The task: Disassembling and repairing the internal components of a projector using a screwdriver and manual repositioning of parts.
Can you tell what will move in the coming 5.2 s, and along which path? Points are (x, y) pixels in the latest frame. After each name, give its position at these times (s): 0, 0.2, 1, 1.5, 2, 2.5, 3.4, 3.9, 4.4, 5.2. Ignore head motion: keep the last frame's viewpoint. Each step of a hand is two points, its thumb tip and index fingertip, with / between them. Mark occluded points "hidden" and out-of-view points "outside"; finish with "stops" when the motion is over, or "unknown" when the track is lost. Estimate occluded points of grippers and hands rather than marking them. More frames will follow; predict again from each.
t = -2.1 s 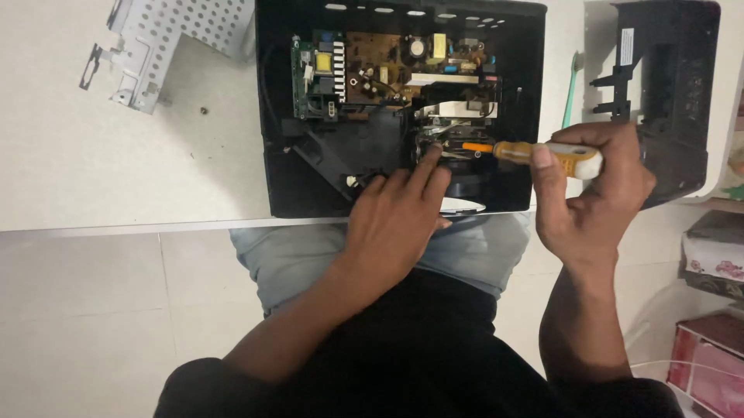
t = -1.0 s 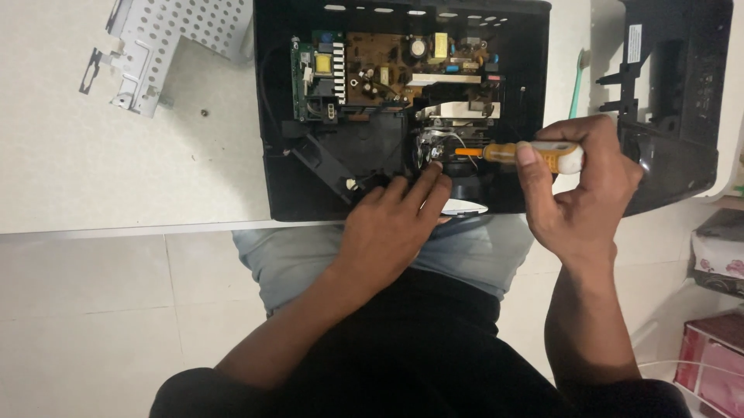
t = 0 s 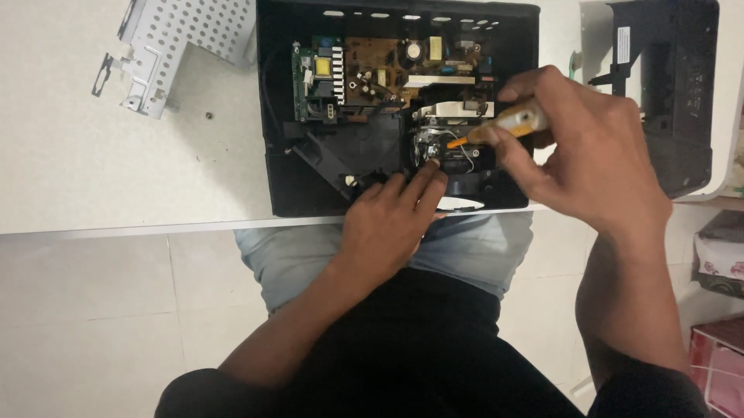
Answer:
orange-handled screwdriver: (493, 130) (497, 137) (484, 136) (485, 139) (482, 140) (477, 142) (488, 136) (488, 136) (489, 147) (488, 132)
right hand: (486, 130)/(508, 97) (475, 140)/(513, 119) (483, 138)/(495, 111) (463, 137)/(510, 117) (445, 156)/(495, 107) (473, 140)/(491, 114) (477, 138)/(498, 118) (482, 144)/(523, 120) (470, 171)/(531, 134) (479, 139)/(520, 111)

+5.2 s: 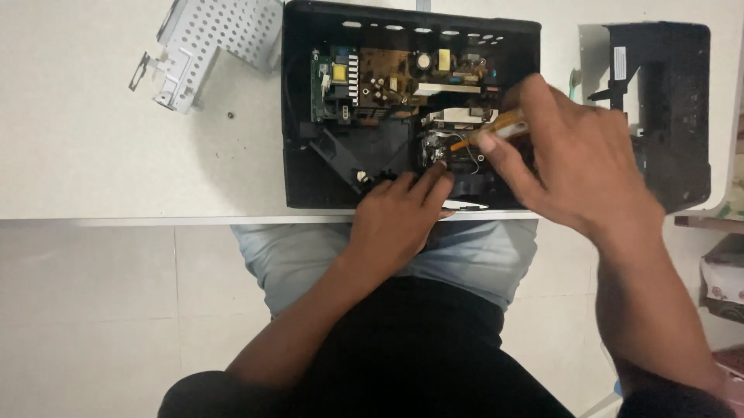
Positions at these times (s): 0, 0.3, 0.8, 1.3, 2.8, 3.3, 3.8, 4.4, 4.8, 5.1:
orange-handled screwdriver: (493, 130) (493, 141) (490, 142) (490, 139) (501, 140) (505, 140) (502, 140) (487, 145) (584, 109) (574, 70)
left hand: (450, 211)/(445, 176) (450, 211)/(444, 177) (449, 210)/(444, 175) (453, 206)/(448, 173) (453, 213)/(434, 134) (453, 219)/(429, 122) (447, 218)/(425, 149) (451, 223)/(426, 142) (448, 228)/(427, 155) (435, 223)/(434, 157)
right hand: (484, 136)/(522, 112) (491, 148)/(513, 121) (462, 157)/(541, 138) (469, 143)/(532, 126) (491, 145)/(539, 123) (493, 145)/(543, 127) (490, 144)/(537, 121) (464, 155)/(535, 144) (613, 92)/(644, 96) (610, 54)/(613, 56)

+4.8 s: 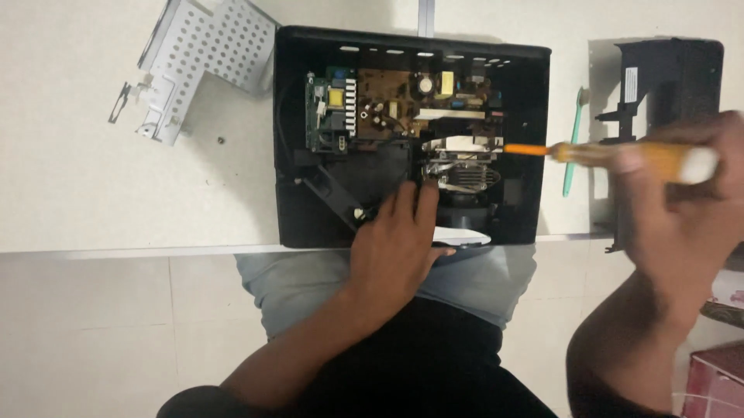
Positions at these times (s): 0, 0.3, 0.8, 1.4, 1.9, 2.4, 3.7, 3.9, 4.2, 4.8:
orange-handled screwdriver: (596, 156) (587, 114) (564, 109) (549, 101) (562, 95) (597, 93) (556, 71) (550, 69) (566, 66) (497, 80)
left hand: (448, 260)/(428, 190) (435, 255)/(435, 192) (432, 224)/(439, 199) (435, 226)/(442, 199) (439, 263)/(439, 203) (455, 237)/(435, 203) (448, 237)/(439, 201) (437, 251)/(440, 202) (437, 255)/(437, 201) (440, 250)/(437, 196)
right hand: (629, 141)/(662, 149) (629, 104)/(630, 101) (604, 92)/(619, 87) (589, 81)/(600, 82) (603, 85)/(614, 90) (637, 84)/(658, 82) (560, 68)/(580, 62) (538, 61)/(570, 58) (574, 49)/(600, 47) (508, 77)/(532, 69)

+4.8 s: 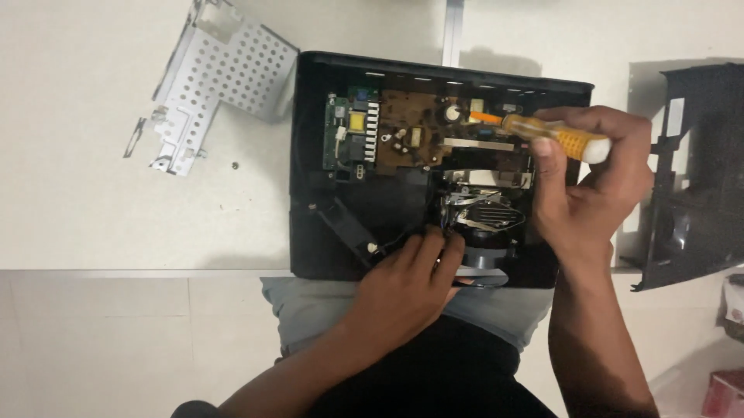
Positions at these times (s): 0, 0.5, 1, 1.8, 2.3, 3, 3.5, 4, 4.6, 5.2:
orange-handled screwdriver: (532, 130) (526, 133) (529, 133) (462, 116) (554, 188) (561, 228) (560, 214) (570, 214) (571, 214) (565, 212)
left hand: (457, 288)/(457, 238) (453, 284)/(456, 242) (455, 282)/(456, 243) (463, 254)/(453, 243) (445, 253)/(450, 245) (453, 258)/(453, 251) (452, 250)/(450, 239) (452, 254)/(452, 232) (456, 249)/(448, 234) (439, 255)/(440, 246)
right hand: (545, 129)/(574, 121) (538, 126)/(564, 120) (543, 119)/(570, 115) (464, 128)/(482, 107) (581, 198)/(600, 190) (594, 241)/(623, 237) (594, 228)/(618, 221) (603, 230)/(626, 225) (598, 224)/(621, 222) (599, 222)/(619, 220)

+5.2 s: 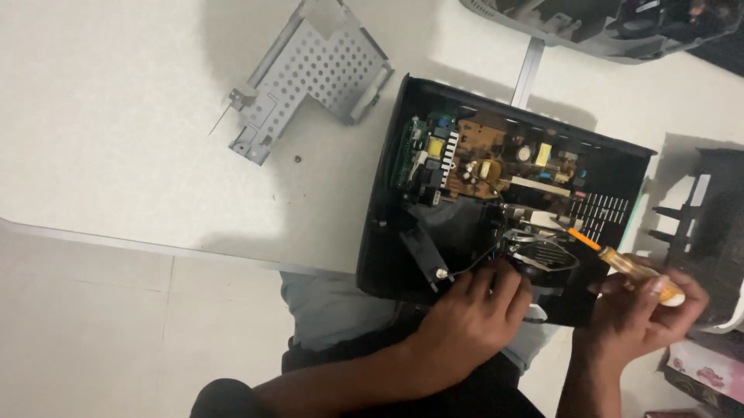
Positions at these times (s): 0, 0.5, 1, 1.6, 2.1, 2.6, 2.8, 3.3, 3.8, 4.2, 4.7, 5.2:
orange-handled screwdriver: (618, 262) (620, 260) (614, 202) (498, 136) (478, 120) (469, 117) (475, 107) (462, 110) stops
right hand: (656, 279)/(669, 279) (657, 273)/(666, 276) (670, 215)/(668, 201) (511, 133)/(535, 124) (485, 116)/(505, 105) (471, 109)/(492, 112) (464, 102)/(498, 91) (433, 83)/(509, 107) (446, 110)/(482, 88) (463, 90)/(470, 87) (461, 95)/(490, 86) (456, 90)/(483, 77)

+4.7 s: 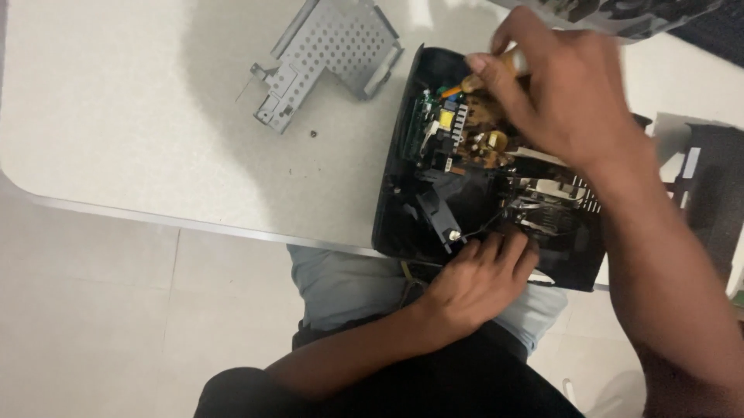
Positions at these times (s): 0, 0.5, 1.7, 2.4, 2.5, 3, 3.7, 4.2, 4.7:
orange-handled screwdriver: (478, 79) (478, 73) (476, 67) (489, 67) (500, 65) (581, 111) (564, 111) (562, 113) (551, 93)
left hand: (517, 253)/(525, 247) (516, 254)/(526, 243) (520, 253)/(526, 243) (520, 252)/(526, 243) (521, 251)/(529, 242) (524, 249)/(530, 242) stops
right hand: (474, 58)/(499, 50) (470, 51)/(494, 40) (505, 82)/(485, 37) (512, 67)/(504, 39) (524, 66)/(519, 43) (615, 109)/(612, 99) (599, 115)/(594, 105) (591, 113)/(590, 104) (542, 90)/(583, 83)

